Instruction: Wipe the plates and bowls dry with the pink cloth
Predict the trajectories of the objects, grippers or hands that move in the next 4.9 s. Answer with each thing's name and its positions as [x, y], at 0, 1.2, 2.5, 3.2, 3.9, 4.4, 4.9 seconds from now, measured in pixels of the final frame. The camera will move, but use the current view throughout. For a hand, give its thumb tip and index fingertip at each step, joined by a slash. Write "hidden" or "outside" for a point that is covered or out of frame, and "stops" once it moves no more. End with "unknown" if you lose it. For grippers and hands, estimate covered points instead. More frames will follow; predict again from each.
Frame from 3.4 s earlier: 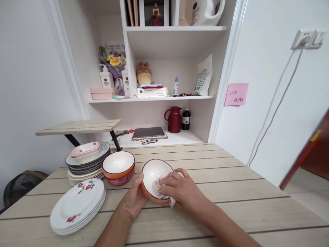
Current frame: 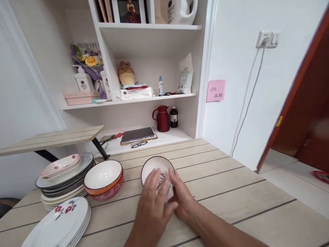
orange bowl with white inside: [158, 174] [156, 184] [159, 195] [159, 179] [160, 183] [150, 178] [152, 187]
pink cloth: [164, 187] [149, 194] [151, 195] [162, 182] [164, 197] [152, 191] [164, 191]
left hand: [171, 199]/[167, 178] [150, 199]/[158, 194] [149, 204]/[156, 194] [161, 193]/[167, 176] [158, 203]/[173, 191] [146, 197]/[157, 182] [161, 200]/[163, 180]
right hand: [170, 168]/[163, 167] [167, 169]/[160, 163] [165, 183]/[161, 163] [173, 176]/[169, 155] [170, 179]/[164, 159] [171, 181]/[163, 157] [166, 185]/[163, 158]

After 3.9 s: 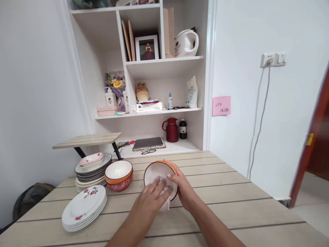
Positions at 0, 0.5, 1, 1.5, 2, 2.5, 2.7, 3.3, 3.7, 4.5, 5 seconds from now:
orange bowl with white inside: [161, 178] [154, 173] [155, 180] [159, 187] [160, 171] [162, 183] [164, 184] [158, 178] [165, 188] [165, 180] [166, 176]
pink cloth: [165, 193] [155, 186] [165, 189] [153, 194] [166, 180] [161, 193] [157, 187] [167, 184] [156, 192] [169, 197] [141, 188]
left hand: [159, 197]/[173, 189] [150, 190]/[160, 180] [163, 196]/[165, 179] [152, 199]/[161, 192] [161, 189]/[168, 174] [155, 195]/[168, 190] [154, 192]/[163, 187] [164, 195]/[171, 176] [152, 190]/[167, 188] [172, 196]/[173, 191] [141, 186]/[139, 180]
right hand: [169, 175]/[166, 161] [168, 175]/[166, 160] [165, 179]/[166, 161] [166, 177]/[162, 163] [170, 174]/[171, 159] [169, 179]/[163, 163] [169, 177]/[165, 161] [170, 176]/[167, 159] [170, 180]/[163, 165] [174, 172]/[174, 159] [176, 176]/[170, 160]

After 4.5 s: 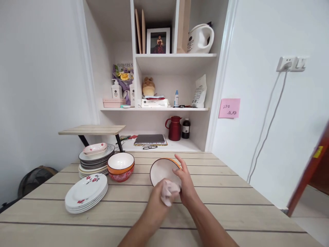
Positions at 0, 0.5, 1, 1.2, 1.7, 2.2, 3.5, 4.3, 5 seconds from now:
orange bowl with white inside: [166, 174] [168, 171] [155, 184] [154, 184] [154, 183] [154, 182] [157, 182] [155, 181] [155, 179]
pink cloth: [169, 191] [142, 180] [144, 184] [140, 182] [134, 184] [144, 185] [146, 184] [143, 184] [143, 194]
left hand: [172, 191]/[173, 186] [142, 178]/[140, 172] [148, 188]/[145, 173] [146, 186]/[143, 173] [145, 178]/[145, 174] [144, 193]/[145, 173] [145, 189]/[145, 171] [143, 192]/[142, 173] [145, 182]/[145, 175]
right hand: [175, 168]/[176, 155] [178, 172]/[172, 156] [166, 181]/[149, 174] [165, 182]/[151, 173] [162, 180]/[157, 168] [165, 182]/[155, 168] [166, 182]/[157, 168] [165, 183]/[159, 165] [161, 175]/[160, 166]

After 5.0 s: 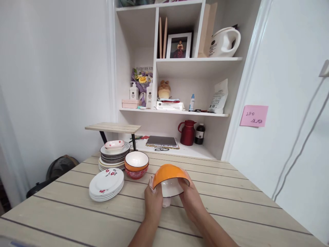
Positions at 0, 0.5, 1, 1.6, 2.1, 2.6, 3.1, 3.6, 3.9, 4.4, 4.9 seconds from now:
pink cloth: [158, 193] [161, 184] [162, 196] [161, 184] [157, 191] [161, 185] [161, 197] [160, 185] [153, 185] [157, 184] [153, 186]
left hand: [160, 181]/[160, 174] [158, 189]/[160, 171] [160, 181]/[160, 175] [163, 188]/[162, 172] [162, 183]/[160, 174] [160, 190]/[160, 173] [158, 183]/[158, 177] [160, 191]/[161, 176] [159, 183]/[159, 174] [156, 191]/[157, 172] [161, 182]/[160, 173]
right hand: [178, 177]/[176, 168] [183, 187]/[175, 169] [178, 177]/[175, 169] [187, 186]/[178, 170] [178, 179]/[178, 168] [186, 186]/[178, 170] [178, 177]/[178, 167] [187, 184]/[178, 171] [180, 178]/[175, 171] [180, 181]/[180, 165] [180, 176]/[175, 170]

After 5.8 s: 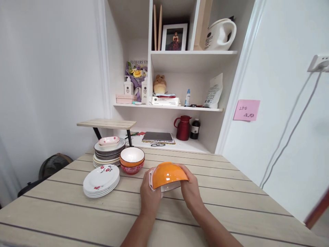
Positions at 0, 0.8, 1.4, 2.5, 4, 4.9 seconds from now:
pink cloth: [152, 180] [157, 180] [156, 189] [162, 199] [167, 201] [154, 169]
left hand: [158, 180]/[157, 169] [154, 184]/[157, 169] [156, 178]/[155, 170] [158, 176]/[158, 172] [170, 178]/[169, 179] [158, 173]/[152, 164]
right hand: [178, 174]/[172, 165] [181, 180]/[172, 165] [174, 171]/[175, 161] [170, 173]/[170, 162] [181, 170]/[177, 168] [179, 171]/[176, 169]

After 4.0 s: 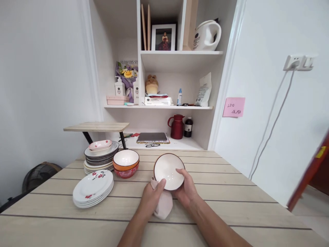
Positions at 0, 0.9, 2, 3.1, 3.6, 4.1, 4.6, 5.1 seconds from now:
orange bowl with white inside: [169, 172] [169, 172] [162, 176] [163, 174] [162, 174] [164, 174] [160, 175] [164, 180]
pink cloth: [163, 202] [150, 171] [170, 190] [173, 190] [171, 188] [168, 191] [169, 190] [166, 182]
left hand: [165, 179]/[165, 180] [154, 175]/[147, 166] [160, 203]/[171, 195] [164, 195]/[174, 192] [165, 195]/[167, 192] [162, 176]/[161, 178] [162, 196]/[169, 196] [158, 175]/[162, 170]
right hand: [176, 170]/[172, 167] [174, 171]/[171, 169] [172, 166]/[160, 173] [172, 166]/[161, 173] [172, 166]/[162, 172] [170, 166]/[160, 172] stops

